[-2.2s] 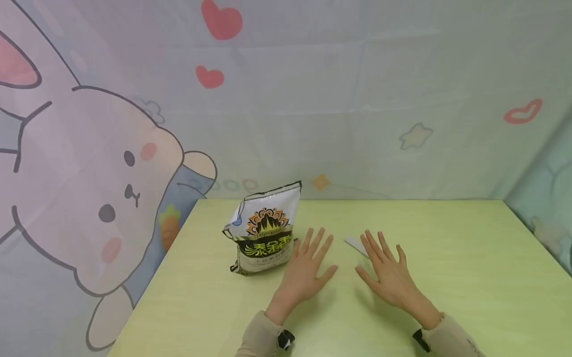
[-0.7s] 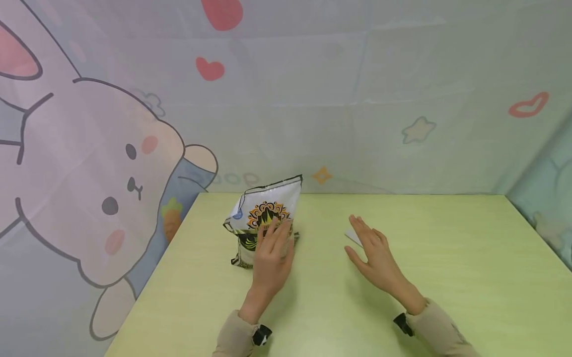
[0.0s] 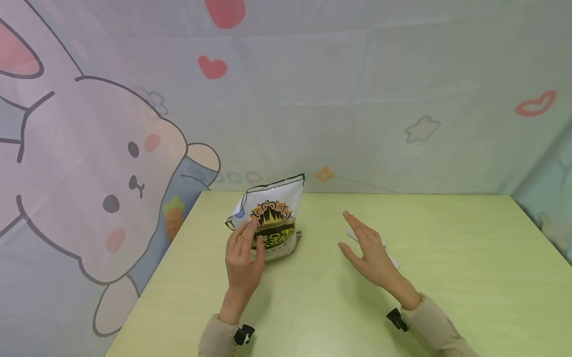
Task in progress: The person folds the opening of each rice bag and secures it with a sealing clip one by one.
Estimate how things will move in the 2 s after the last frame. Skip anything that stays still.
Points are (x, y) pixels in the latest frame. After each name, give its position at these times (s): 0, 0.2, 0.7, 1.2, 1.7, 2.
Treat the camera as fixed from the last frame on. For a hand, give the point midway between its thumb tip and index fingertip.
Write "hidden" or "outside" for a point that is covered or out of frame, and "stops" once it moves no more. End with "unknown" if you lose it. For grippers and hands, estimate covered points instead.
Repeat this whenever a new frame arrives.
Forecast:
left hand: (258, 227) (251, 227) (234, 225) (228, 222) stops
right hand: (337, 227) (333, 224) (321, 217) (311, 210) (292, 199) (281, 192)

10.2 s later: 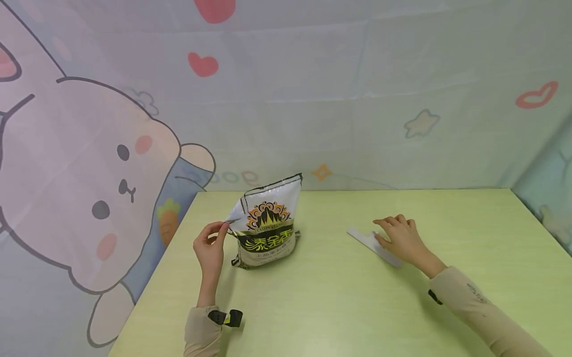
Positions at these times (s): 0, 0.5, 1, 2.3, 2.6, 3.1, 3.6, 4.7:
white sealing clip: (374, 245) (374, 245) (374, 245) (372, 247) (372, 246) (371, 246) (371, 246) (363, 235)
right hand: (367, 226) (366, 231) (366, 237) (364, 235) (361, 232) (359, 237) (360, 238) (356, 228)

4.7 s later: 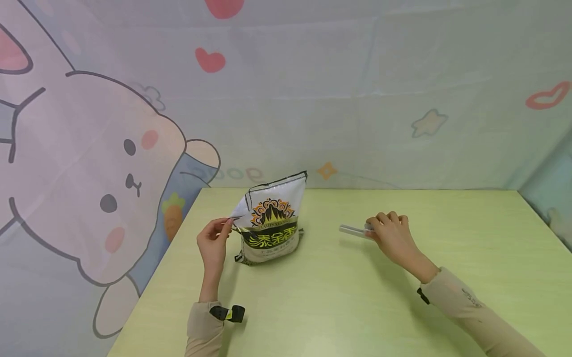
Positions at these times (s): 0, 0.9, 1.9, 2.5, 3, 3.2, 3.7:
white sealing clip: (368, 234) (365, 219) (352, 199) (332, 187) (314, 180) (307, 179) (293, 177)
right hand: (360, 227) (358, 212) (343, 194) (327, 182) (310, 175) (305, 173) (290, 171)

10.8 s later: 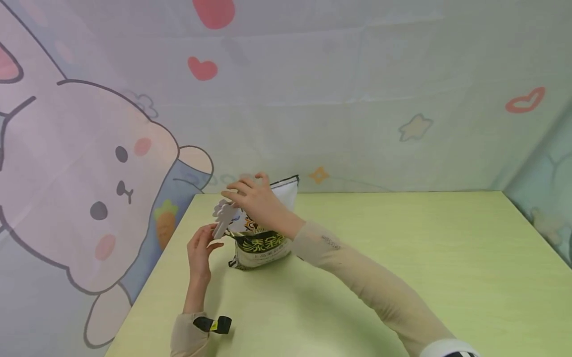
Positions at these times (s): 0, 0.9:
right hand: (230, 197) (239, 186)

